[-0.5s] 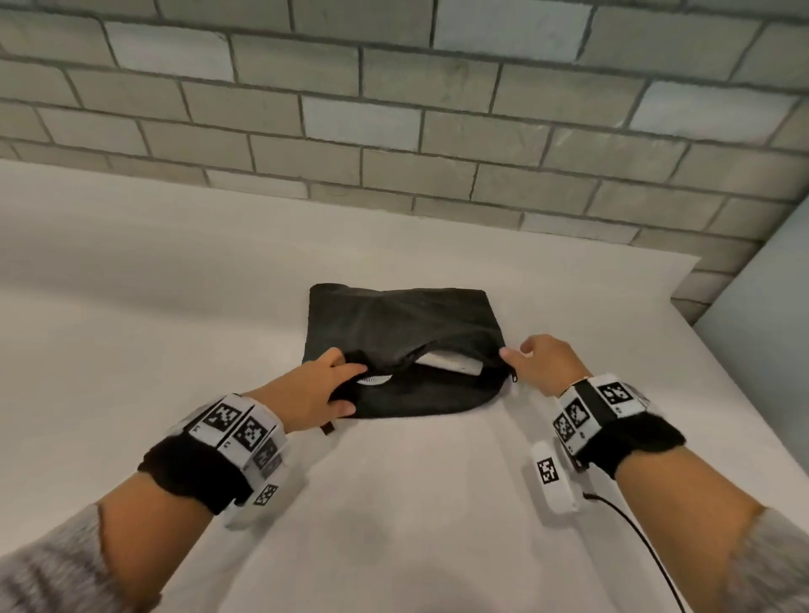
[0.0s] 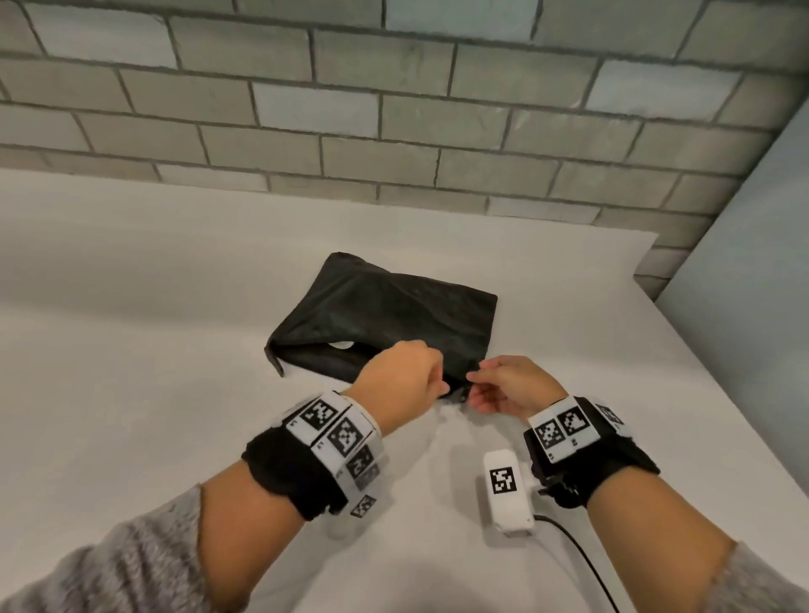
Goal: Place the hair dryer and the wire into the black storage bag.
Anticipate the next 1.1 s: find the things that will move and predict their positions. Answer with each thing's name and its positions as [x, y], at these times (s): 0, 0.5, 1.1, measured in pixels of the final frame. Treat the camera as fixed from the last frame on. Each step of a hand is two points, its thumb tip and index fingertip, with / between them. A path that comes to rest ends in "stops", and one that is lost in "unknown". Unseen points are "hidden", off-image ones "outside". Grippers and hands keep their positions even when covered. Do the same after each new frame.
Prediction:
left hand: [444, 377]/[429, 374] [462, 386]/[447, 392] [427, 378]/[420, 386]

